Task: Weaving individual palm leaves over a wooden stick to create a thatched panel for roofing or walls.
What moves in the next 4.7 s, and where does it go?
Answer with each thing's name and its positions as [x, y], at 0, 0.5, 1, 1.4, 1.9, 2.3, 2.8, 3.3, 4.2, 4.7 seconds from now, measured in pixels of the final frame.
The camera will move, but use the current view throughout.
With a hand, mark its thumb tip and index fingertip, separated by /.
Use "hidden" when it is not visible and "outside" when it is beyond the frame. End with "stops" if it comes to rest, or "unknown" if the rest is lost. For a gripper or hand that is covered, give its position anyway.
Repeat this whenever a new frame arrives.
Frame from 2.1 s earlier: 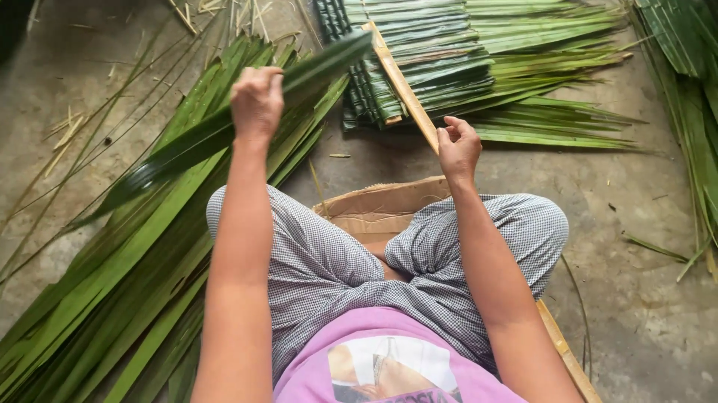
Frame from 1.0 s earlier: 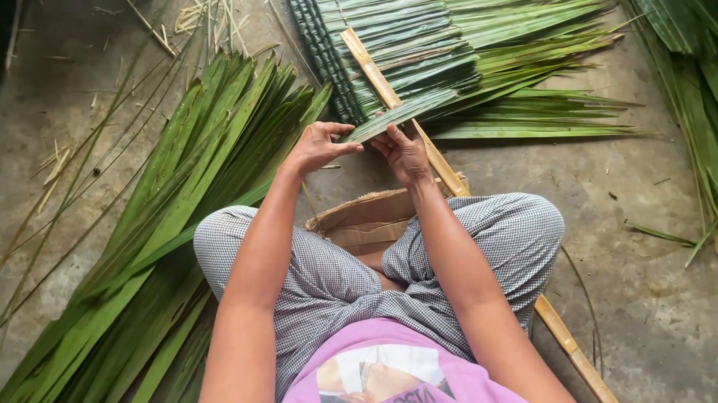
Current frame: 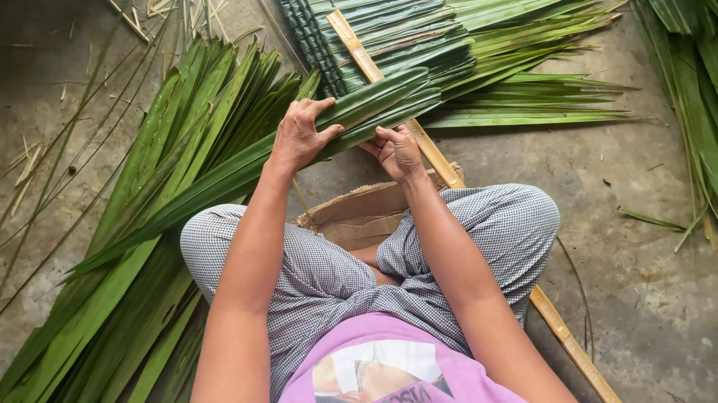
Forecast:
long dark green palm leaves: [267, 157] [268, 158] [267, 156] [271, 161] [270, 165] [269, 165] [267, 167] [275, 140] [317, 45] [326, 70]
left hand: [339, 130]/[333, 101] [342, 132]/[338, 104] [342, 134]/[338, 106] [345, 137]/[339, 109] [345, 137]/[340, 110] [345, 135]/[341, 110] [345, 136]/[342, 110] [351, 119]/[342, 95] [414, 148]/[415, 160] [434, 182]/[427, 194]
right hand: [377, 127]/[384, 119] [372, 132]/[378, 123] [375, 131]/[380, 123] [377, 119]/[381, 120] [377, 115]/[382, 118] [378, 112]/[381, 116] [378, 111]/[382, 117] [400, 94]/[405, 99] [453, 43]/[446, 46] [456, 61]/[452, 61]

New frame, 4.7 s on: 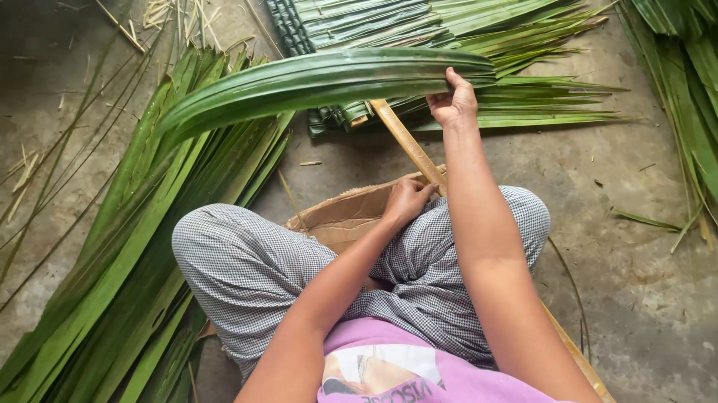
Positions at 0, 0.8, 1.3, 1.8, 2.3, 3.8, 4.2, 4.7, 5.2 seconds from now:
long wooden stick: [427, 168] [437, 161] [437, 161] [437, 161] [437, 161] [418, 153] [408, 154] [408, 163] [418, 165]
long dark green palm leaves: [325, 78] [371, 108] [374, 106] [380, 103] [388, 91] [377, 95] [378, 91] [372, 107] [384, 99]
left hand: [432, 187]/[426, 199] [384, 137]/[381, 106] [384, 131]/[382, 101] [382, 129]/[378, 100] [383, 124]/[379, 98] [385, 126]/[381, 98] [381, 127]/[377, 99] [366, 128]/[361, 114] [372, 119]/[361, 115]
right hand: [452, 68]/[448, 69] [429, 75]/[437, 77] [433, 72]/[440, 76] [442, 71]/[443, 84] [408, 90]/[413, 107] [398, 79]/[403, 87] [393, 81]/[397, 95] stops

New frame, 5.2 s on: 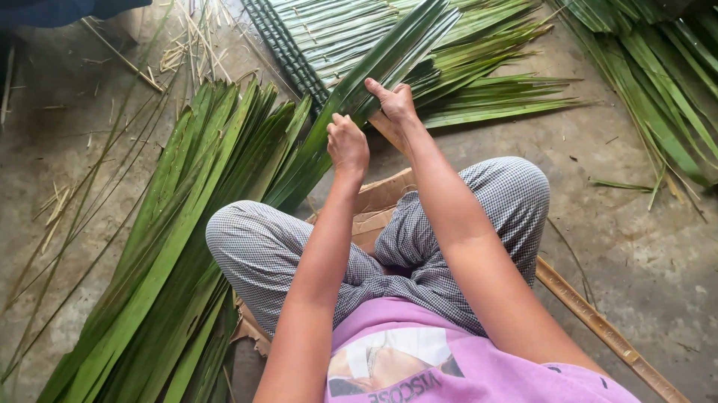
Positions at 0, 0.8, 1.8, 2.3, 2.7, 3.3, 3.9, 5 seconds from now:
long dark green palm leaves: [357, 96] [378, 80] [400, 56] [392, 71] [398, 61] [399, 74] [393, 71] [397, 67]
thin stitching strip: hidden [303, 196] [303, 196] [303, 196] hidden hidden [284, 191] [332, 124]
left hand: [348, 117]/[338, 117] [359, 92]/[353, 104] [352, 93]/[354, 89] [352, 100]/[350, 107] [294, 100]/[311, 116] [297, 115]/[302, 121] [276, 150]/[281, 151] [359, 159]/[367, 145]
right hand: [367, 77]/[370, 90] [363, 89]/[369, 101] [373, 81]/[375, 81] [365, 93]/[369, 102] [369, 78]/[375, 85] [372, 89]/[378, 96] [365, 86]/[372, 93] [366, 81]/[372, 90]

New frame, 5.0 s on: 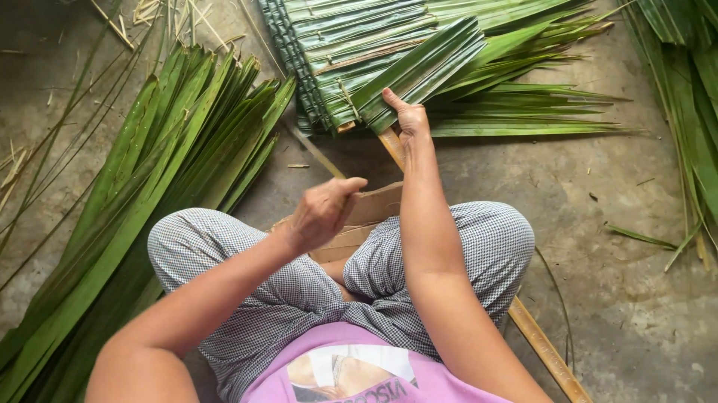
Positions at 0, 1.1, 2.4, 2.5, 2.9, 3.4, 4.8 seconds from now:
thin stitching strip: [325, 162] [211, 158] [319, 175] [320, 175] [316, 177] [323, 176] [274, 150]
left hand: [354, 197]/[365, 182] [223, 162]/[234, 160] [320, 124]/[323, 136] [312, 121]/[320, 131] [310, 111]/[299, 119] [305, 132]/[307, 134] outside

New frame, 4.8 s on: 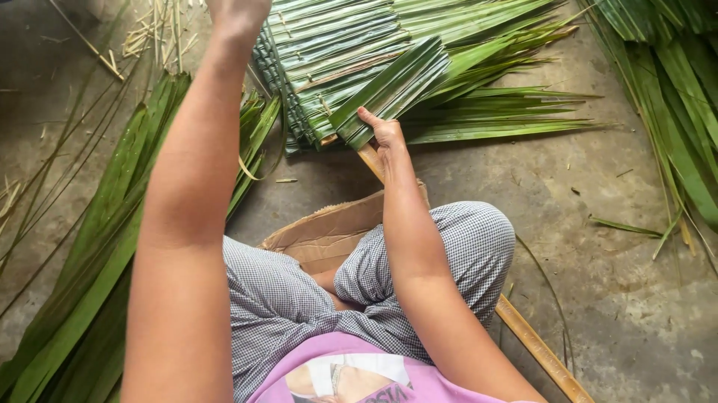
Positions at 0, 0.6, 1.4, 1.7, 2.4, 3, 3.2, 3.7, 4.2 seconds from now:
long wooden stick: [377, 169] [378, 168] [385, 171] [386, 170] [477, 127] [487, 153] stops
long dark green palm leaves: [390, 91] [390, 92] [395, 94] [395, 96] [487, 40] [490, 59] [489, 61] [491, 64] [496, 66]
thin stitching strip: [247, 170] [276, 70] hidden hidden [375, 80] [434, 78] [433, 82] [437, 78] [439, 79]
left hand: outside [239, 5]/[247, 12] outside outside/[308, 2] [376, 74]/[384, 65] [437, 96]/[437, 91] [436, 100]/[439, 93] [435, 101]/[436, 94] [437, 99]/[436, 103]
right hand: [353, 107]/[362, 115] [361, 110]/[362, 117] [361, 113]/[371, 118] [361, 113]/[372, 118] [465, 39]/[466, 39] [469, 70]/[468, 72] [470, 71]/[470, 73] [470, 74]/[471, 79] [475, 74]/[474, 81]

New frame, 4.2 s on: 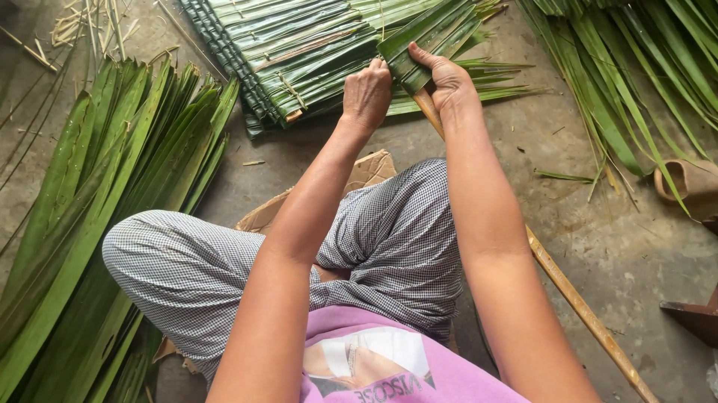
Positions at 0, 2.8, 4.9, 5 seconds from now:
long wooden stick: [435, 121] [574, 229] [352, 145] [354, 144]
long dark green palm leaves: [432, 37] [474, 6] [358, 57] [357, 60]
thin stitching strip: [381, 54] hidden hidden [239, 99]
left hand: [382, 73]/[381, 78] outside unknown
right hand: [414, 45]/[414, 53] outside [328, 83]/[331, 87] [329, 82]/[332, 87]

